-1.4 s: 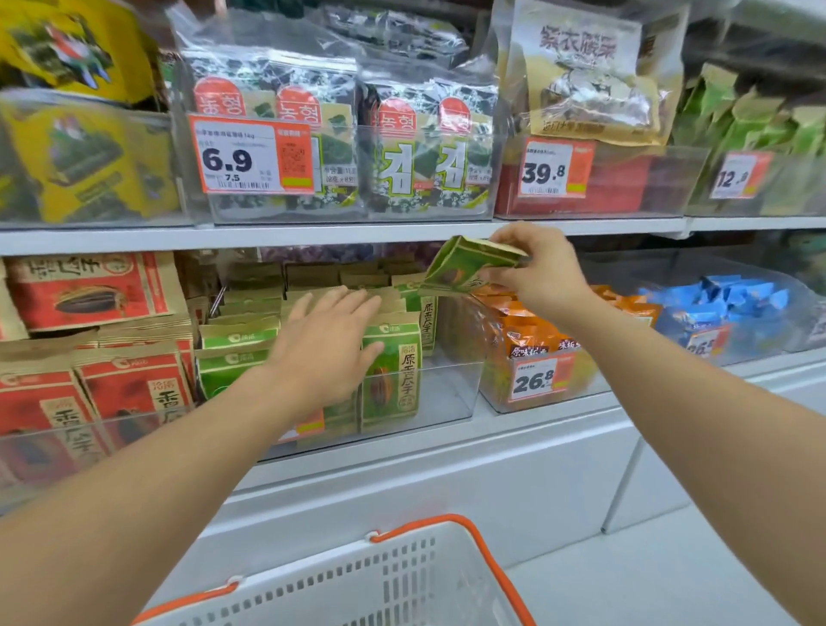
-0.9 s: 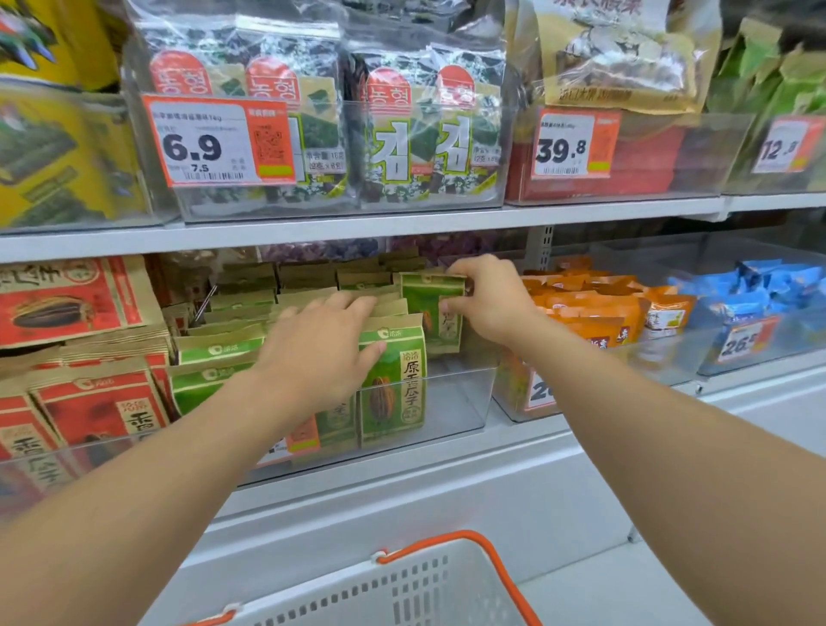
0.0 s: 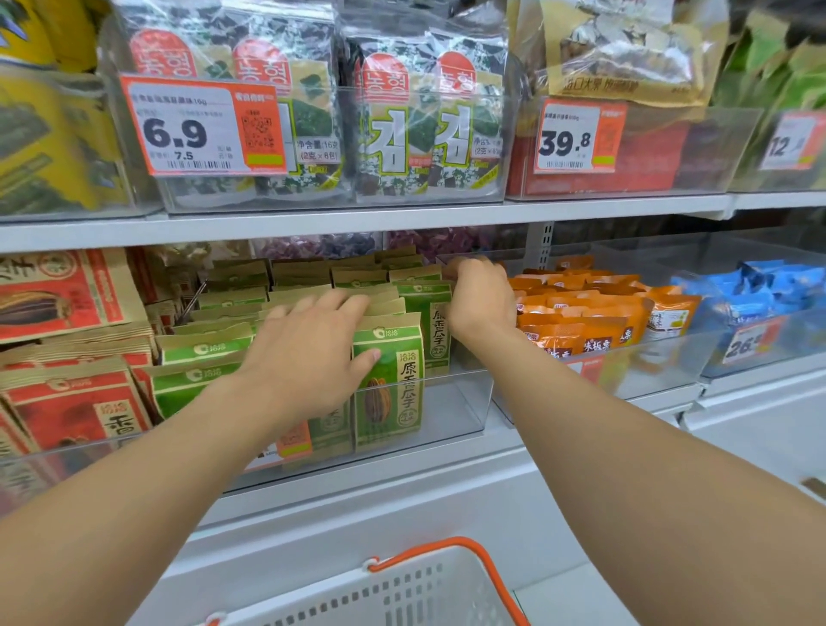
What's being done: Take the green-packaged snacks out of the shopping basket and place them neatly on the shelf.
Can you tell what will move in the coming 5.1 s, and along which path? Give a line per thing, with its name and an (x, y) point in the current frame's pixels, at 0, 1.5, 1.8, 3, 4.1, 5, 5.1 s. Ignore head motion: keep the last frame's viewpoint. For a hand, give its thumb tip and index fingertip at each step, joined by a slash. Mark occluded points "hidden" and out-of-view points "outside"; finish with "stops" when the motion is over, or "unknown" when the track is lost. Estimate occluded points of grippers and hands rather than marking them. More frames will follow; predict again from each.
green sunflower seed packet: hidden outside outside (477, 284) (431, 324) stops
left hand: (386, 340)/(371, 290) outside outside (455, 363)/(421, 271) (382, 341)/(377, 281) (377, 349)/(378, 294) (374, 349)/(375, 292)
right hand: (462, 300)/(454, 274) outside outside (537, 223)/(524, 213) (439, 292)/(436, 264) (446, 277)/(433, 278) (445, 276)/(431, 276)

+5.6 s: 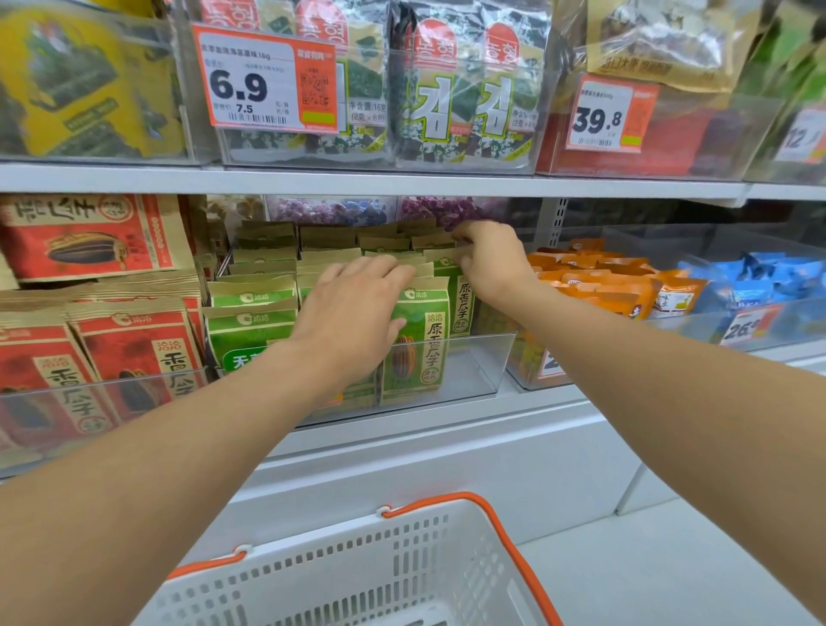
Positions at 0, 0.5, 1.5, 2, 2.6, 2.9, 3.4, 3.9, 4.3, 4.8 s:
green sunflower seed packet: outside outside (406, 401) (519, 246) (461, 299) (461, 299) (470, 287) stops
green sunflower seed packet: outside outside outside outside outside outside outside outside outside (401, 425)
left hand: (410, 314)/(417, 261) (277, 561)/(284, 521) (395, 449)/(395, 421) (402, 323)/(393, 248) (398, 335)/(398, 268) (391, 338)/(396, 274) (244, 587)/(245, 553) outside/(114, 619) outside/(171, 597) (427, 436)/(432, 380)
right hand: (472, 254)/(455, 231) (329, 575)/(332, 574) (434, 353)/(427, 353) (551, 210)/(538, 208) (458, 279)/(454, 263) (457, 289)/(461, 238) (324, 566)/(348, 553) outside outside (431, 340)/(431, 344)

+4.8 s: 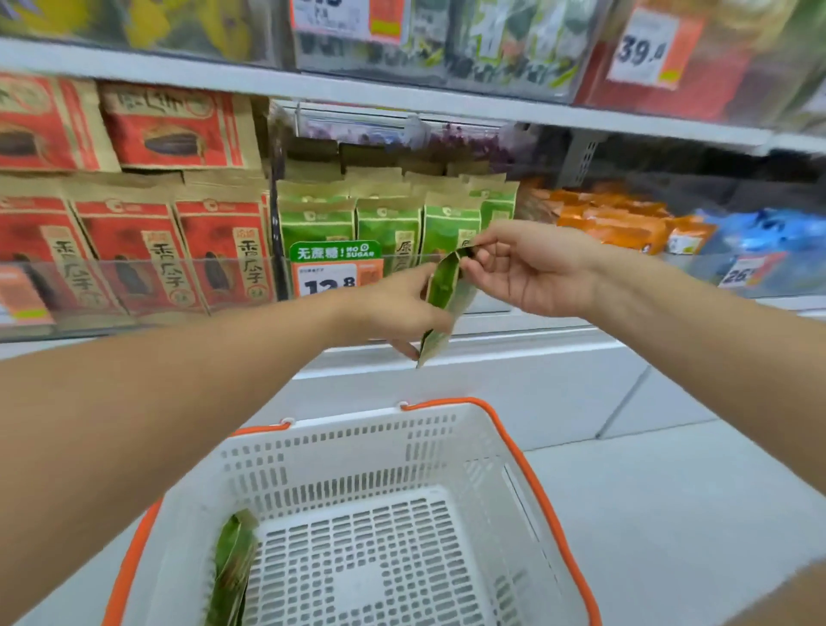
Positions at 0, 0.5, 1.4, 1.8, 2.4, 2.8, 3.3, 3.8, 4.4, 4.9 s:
green sunflower seed packet: (443, 303) (538, 206) (496, 243) (498, 248) stops
green sunflower seed packet: (226, 607) (226, 607) (226, 607) (226, 607) (226, 607) outside (385, 333) (530, 244) (566, 175) (503, 193)
left hand: (456, 326)/(462, 285) (523, 228)/(529, 201) (432, 240)/(434, 189) (442, 235)/(448, 198) (229, 485)/(218, 469) (205, 481)/(202, 468) (366, 385)/(372, 376) (465, 240)/(471, 221) (456, 237)/(456, 182) (430, 234)/(444, 184)
right hand: (467, 244)/(469, 246) (564, 176)/(548, 187) (504, 199)/(501, 195) (510, 188)/(513, 175) (270, 536)/(291, 505) (260, 599)/(264, 596) (431, 300)/(429, 296) (549, 179)/(486, 216) (558, 186)/(563, 164) (489, 215)/(506, 168)

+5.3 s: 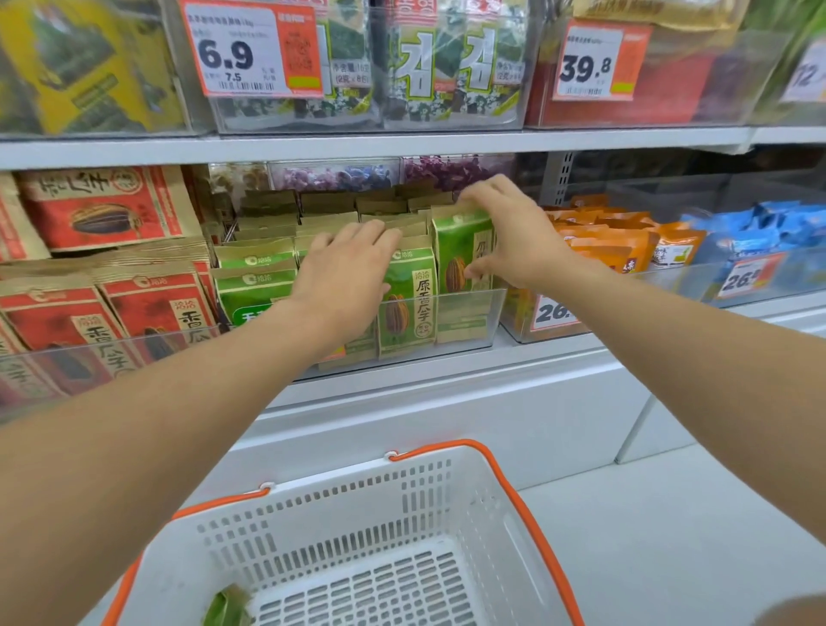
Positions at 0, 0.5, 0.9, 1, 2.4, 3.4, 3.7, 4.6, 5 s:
green sunflower seed packet: (462, 258) (461, 283) (465, 293) (465, 293) (465, 293) (465, 293) (465, 293) hidden hidden
green sunflower seed packet: (228, 608) (228, 608) (228, 608) (228, 608) (417, 309) (451, 239) (494, 198) (466, 288) (446, 290)
left hand: (387, 280)/(398, 227) (376, 290)/(390, 243) (193, 543)/(194, 523) (138, 596)/(131, 578) (482, 265)/(466, 270) (484, 246)/(464, 221) (425, 247)/(407, 193) (385, 284)/(384, 221) (355, 258)/(307, 223)
right hand: (462, 279)/(459, 204) (445, 230)/(456, 211) (242, 544)/(259, 546) (208, 609)/(243, 594) (401, 310)/(403, 209) (471, 239)/(460, 227) (516, 190)/(502, 168) (460, 265)/(463, 239) (381, 232)/(400, 209)

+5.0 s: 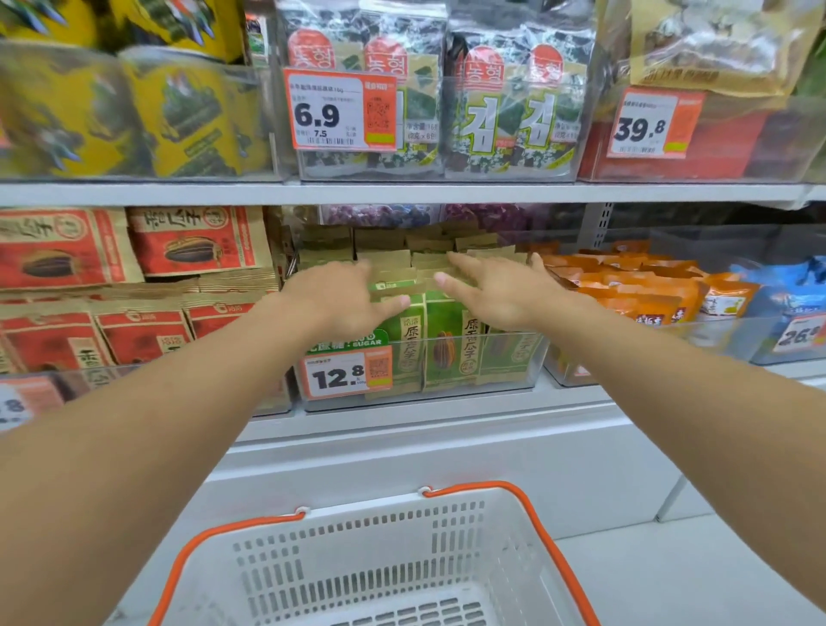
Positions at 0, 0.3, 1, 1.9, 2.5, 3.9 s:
left hand: (412, 296)/(366, 259) (410, 263)/(366, 260) (374, 253)/(351, 250) (179, 313)/(165, 264) (105, 315)/(60, 250) (220, 356)/(184, 285)
right hand: (438, 272)/(453, 249) (423, 253)/(443, 255) (352, 237)/(352, 238) (244, 279)/(251, 288) (213, 255)/(250, 251) (204, 364)/(220, 271)

